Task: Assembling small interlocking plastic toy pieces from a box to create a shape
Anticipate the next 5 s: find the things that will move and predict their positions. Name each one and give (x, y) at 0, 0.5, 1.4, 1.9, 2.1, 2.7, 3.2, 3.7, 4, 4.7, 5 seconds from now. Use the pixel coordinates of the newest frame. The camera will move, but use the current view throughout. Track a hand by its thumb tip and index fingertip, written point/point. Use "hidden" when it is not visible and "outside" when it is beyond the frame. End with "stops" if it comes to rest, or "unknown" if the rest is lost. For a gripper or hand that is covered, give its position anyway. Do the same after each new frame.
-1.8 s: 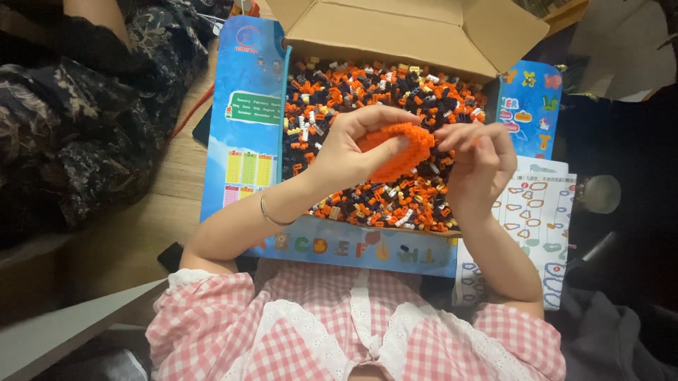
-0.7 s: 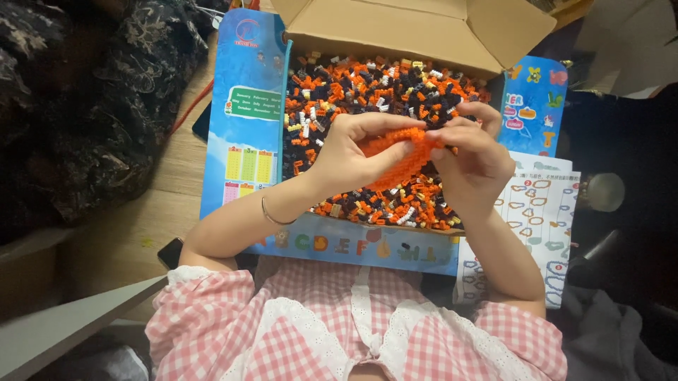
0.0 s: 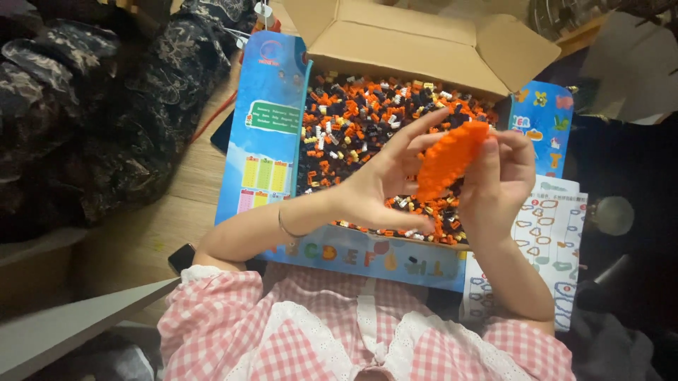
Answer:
orange interlocking brick disc: (451, 159) (418, 203) (404, 227) (406, 230) (406, 231) (408, 239) stops
left hand: (434, 236)/(445, 111) (444, 236)/(458, 195) (433, 255)/(440, 227) (435, 250)/(438, 217) (437, 250)/(444, 221) (444, 252)/(450, 219) (450, 248)/(450, 217) (451, 249)/(452, 215) (453, 250)/(454, 216) (447, 249)/(449, 217) (447, 246)/(448, 215)
right hand: (492, 144)/(492, 141) (456, 226)/(485, 226) (458, 260)/(469, 257) (465, 258)/(477, 253) (460, 254)/(474, 250) (460, 261)/(475, 256) (462, 265)/(477, 254) (466, 273)/(478, 251) (465, 264)/(481, 250) stops

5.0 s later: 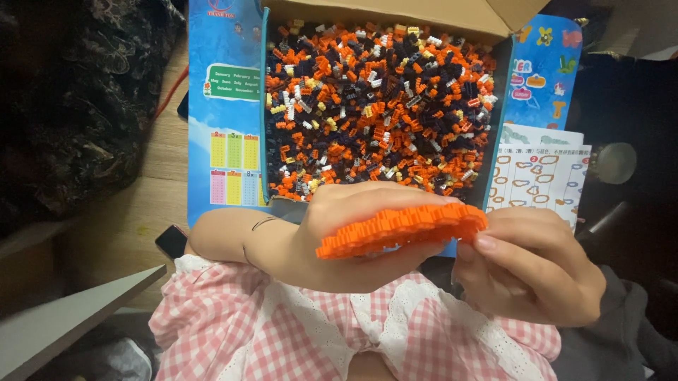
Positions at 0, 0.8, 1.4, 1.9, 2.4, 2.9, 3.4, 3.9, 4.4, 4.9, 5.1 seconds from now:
orange interlocking brick disc: (402, 229) (399, 238) (397, 220) (393, 216) (396, 230) (392, 214) (393, 232) (395, 243) (398, 248) (401, 239) (399, 213)
left hand: (444, 242)/(446, 212) (447, 247)/(453, 217) (439, 233)/(436, 204) (437, 229)/(431, 194) (437, 235)/(444, 204) (424, 261)/(437, 231) (436, 263)/(444, 229) (436, 260)/(438, 223) (449, 259)/(444, 223) (451, 253)/(440, 222) (440, 236)/(436, 200)
right hand: (462, 243)/(482, 238) (455, 250)/(482, 239) (462, 242)/(477, 225) (456, 233)/(472, 217) (457, 241)/(476, 226) (461, 253)/(481, 240) (451, 268)/(480, 260) (457, 262)/(481, 254) (455, 260)/(480, 253) (466, 248)/(491, 241) (454, 221)/(480, 213)

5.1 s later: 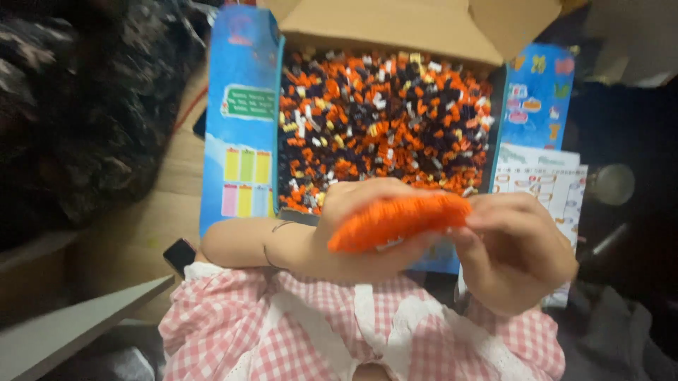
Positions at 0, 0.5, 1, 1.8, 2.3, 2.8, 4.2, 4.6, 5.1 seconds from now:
orange interlocking brick disc: (399, 220) (368, 101) (371, 98) (383, 89) (382, 111) (415, 158) (404, 109) (388, 105) (413, 117)
left hand: (437, 241)/(432, 206) (398, 120)/(397, 90) (395, 120)/(390, 80) (372, 84)/(400, 80) (387, 118)/(396, 99) (400, 181)/(418, 162) (396, 92)/(408, 85) (393, 77)/(404, 81) (408, 110)/(414, 103)
right hand: (450, 229)/(474, 221) (414, 106)/(420, 95) (413, 105)/(421, 95) (432, 81)/(431, 81) (442, 105)/(451, 87) (458, 174)/(479, 163) (470, 59)/(440, 82) (426, 98)/(414, 92) (463, 110)/(456, 105)

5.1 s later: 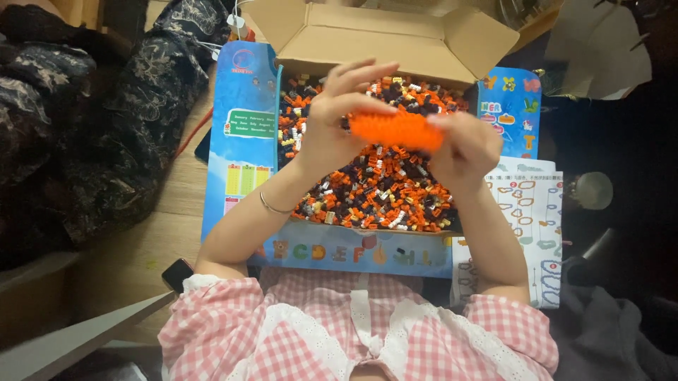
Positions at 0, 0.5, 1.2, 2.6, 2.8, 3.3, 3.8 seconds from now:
orange interlocking brick disc: (396, 131) (381, 79) (393, 104) (378, 82) (377, 81) (356, 48) (351, 53)
left hand: (392, 126)/(395, 117) (373, 100)/(371, 80) (379, 109)/(381, 96) (364, 94)/(365, 78) (362, 92)/(365, 78) (340, 64)/(344, 59) (339, 65)/(339, 55)
right hand: (438, 125)/(431, 120) (471, 93)/(447, 73) (443, 110)/(437, 83) (427, 100)/(430, 90) (420, 105)/(420, 95) (430, 51)/(430, 47) (407, 81)/(407, 73)

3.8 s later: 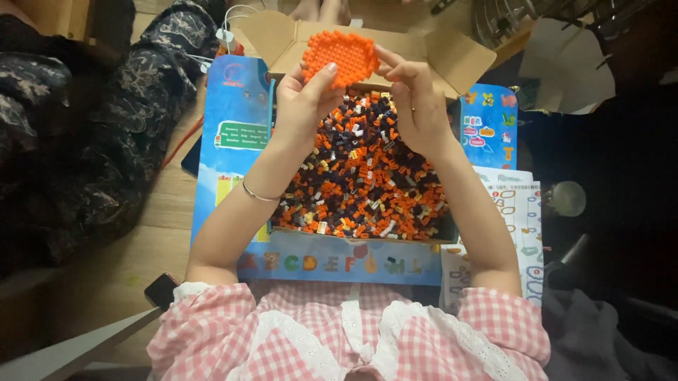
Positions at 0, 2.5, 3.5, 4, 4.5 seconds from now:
left hand: (329, 70)/(329, 63) (217, 95)/(180, 3) (186, 110)/(150, 11) (169, 115)/(132, 24) (316, 317)/(322, 330)
right hand: (392, 83)/(392, 76) outside outside outside (444, 146)/(454, 143)

